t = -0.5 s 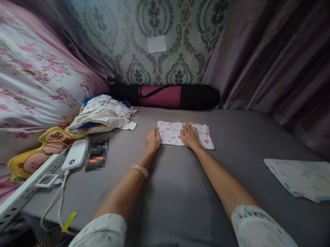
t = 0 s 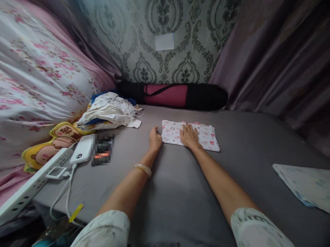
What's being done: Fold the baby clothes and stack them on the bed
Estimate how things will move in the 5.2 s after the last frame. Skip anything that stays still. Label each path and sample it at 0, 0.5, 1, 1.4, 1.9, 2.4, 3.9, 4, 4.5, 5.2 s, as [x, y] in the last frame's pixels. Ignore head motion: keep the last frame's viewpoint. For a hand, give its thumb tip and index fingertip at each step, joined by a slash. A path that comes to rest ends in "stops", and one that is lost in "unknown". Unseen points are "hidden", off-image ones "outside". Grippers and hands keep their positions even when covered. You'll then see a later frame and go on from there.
pink-patterned baby top with pink collar: [189, 135] [189, 135] [189, 135] [189, 135] [189, 135] [189, 135] [189, 136] [189, 136] [191, 134] [198, 120]
left hand: [156, 135]/[159, 127] [156, 134]/[158, 127] [155, 133]/[158, 127] [155, 129]/[158, 127] [153, 128]/[157, 127] [164, 130]/[164, 126] [173, 125]/[175, 124] [173, 125]/[175, 124] [172, 123]/[174, 121] [172, 110]/[177, 107]
right hand: [181, 130]/[183, 125] [174, 129]/[177, 124] [168, 129]/[170, 123] [162, 127]/[163, 121] [161, 130]/[163, 123] [178, 128]/[181, 122] [207, 128]/[205, 128] [206, 128]/[205, 127] [214, 124]/[211, 126] [231, 121]/[225, 118]

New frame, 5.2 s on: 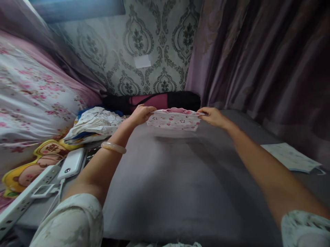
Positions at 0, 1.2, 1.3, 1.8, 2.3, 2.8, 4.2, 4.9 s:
pink-patterned baby top with pink collar: [174, 119] [173, 147] stops
left hand: [152, 114]/[157, 111] [161, 149]/[166, 143] [171, 148]/[171, 141] [172, 149]/[170, 141] [171, 143]/[169, 137] [166, 141]/[160, 136] [149, 147]/[149, 142] [145, 148]/[147, 145]
right hand: [200, 117]/[196, 115] [181, 145]/[177, 138] [176, 146]/[174, 137] [175, 148]/[172, 140] [174, 144]/[172, 137] [178, 143]/[177, 136] [185, 140]/[185, 134] [170, 145]/[171, 138]

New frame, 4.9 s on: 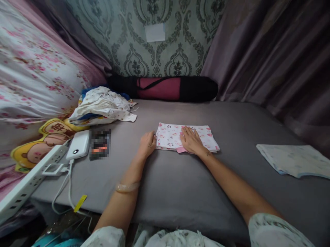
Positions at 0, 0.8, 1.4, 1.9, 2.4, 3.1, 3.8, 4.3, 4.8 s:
pink-patterned baby top with pink collar: [186, 138] [186, 138] [186, 138] [186, 138] [186, 138] [186, 138] [186, 139] [186, 139] [204, 134]
left hand: [155, 136]/[156, 133] [153, 137]/[156, 131] [150, 136]/[154, 128] [152, 137]/[154, 128] [163, 138]/[165, 131] [158, 134]/[156, 132] [163, 135]/[159, 136] [165, 133]/[159, 134] [184, 121]/[179, 120]
right hand: [181, 135]/[182, 128] [161, 134]/[163, 127] [155, 130]/[158, 124] [155, 139]/[156, 131] [175, 138]/[177, 130] [215, 132]/[212, 134] [206, 138]/[208, 140] [208, 134]/[207, 136] [224, 137]/[229, 138]

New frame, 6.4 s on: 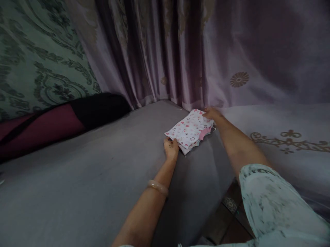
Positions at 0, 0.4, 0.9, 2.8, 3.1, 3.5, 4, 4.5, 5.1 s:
pink-patterned baby top with pink collar: [189, 130] [188, 130] [185, 142] stops
white baby shirt with hippo print: outside outside outside outside outside outside outside [9, 199] [89, 175]
left hand: [176, 138]/[170, 136] [182, 139]/[170, 135] [187, 146]/[177, 137] outside outside unknown
right hand: [203, 116]/[204, 116] [203, 118]/[205, 117] [186, 126]/[186, 122] [73, 183]/[75, 182] [73, 191]/[73, 193] [73, 191]/[72, 194] [66, 181]/[63, 182] [36, 180]/[41, 177] [86, 152]/[92, 153]

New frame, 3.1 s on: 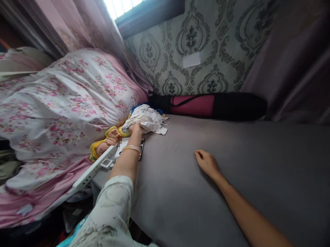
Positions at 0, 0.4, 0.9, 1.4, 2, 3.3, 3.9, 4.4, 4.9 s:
white baby shirt with hippo print: [147, 119] [157, 123] [177, 132] [201, 138] [229, 156] [222, 157] [220, 152] [231, 149] [233, 169]
right hand: [196, 154]/[194, 154] [197, 154]/[193, 154] [204, 146]/[200, 145] [219, 139]/[215, 138] [262, 144]/[256, 146] [245, 141]/[241, 142] [262, 146]/[258, 146] [296, 142]/[278, 140] [311, 141]/[296, 141]

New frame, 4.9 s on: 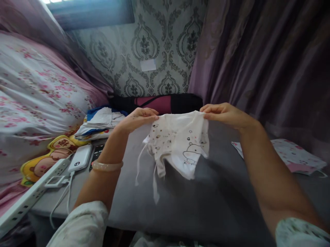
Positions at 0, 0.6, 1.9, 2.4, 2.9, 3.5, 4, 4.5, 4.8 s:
white baby shirt with hippo print: [178, 142] [177, 125] [176, 163] [175, 155] [173, 146] [173, 144] [174, 141] stops
left hand: [159, 117]/[156, 119] [154, 106]/[155, 110] [160, 136]/[156, 141] [160, 133]/[158, 136] [161, 127]/[158, 130] [163, 126]/[160, 127] [176, 135]/[175, 133] [181, 148]/[180, 147] [181, 148]/[180, 148]
right hand: [204, 114]/[202, 116] [203, 107]/[199, 110] [188, 135]/[188, 138] [186, 134]/[187, 137] [183, 128]/[184, 130] [180, 126]/[184, 125] [201, 132]/[202, 135] [209, 139]/[205, 137] [217, 139]/[211, 138]

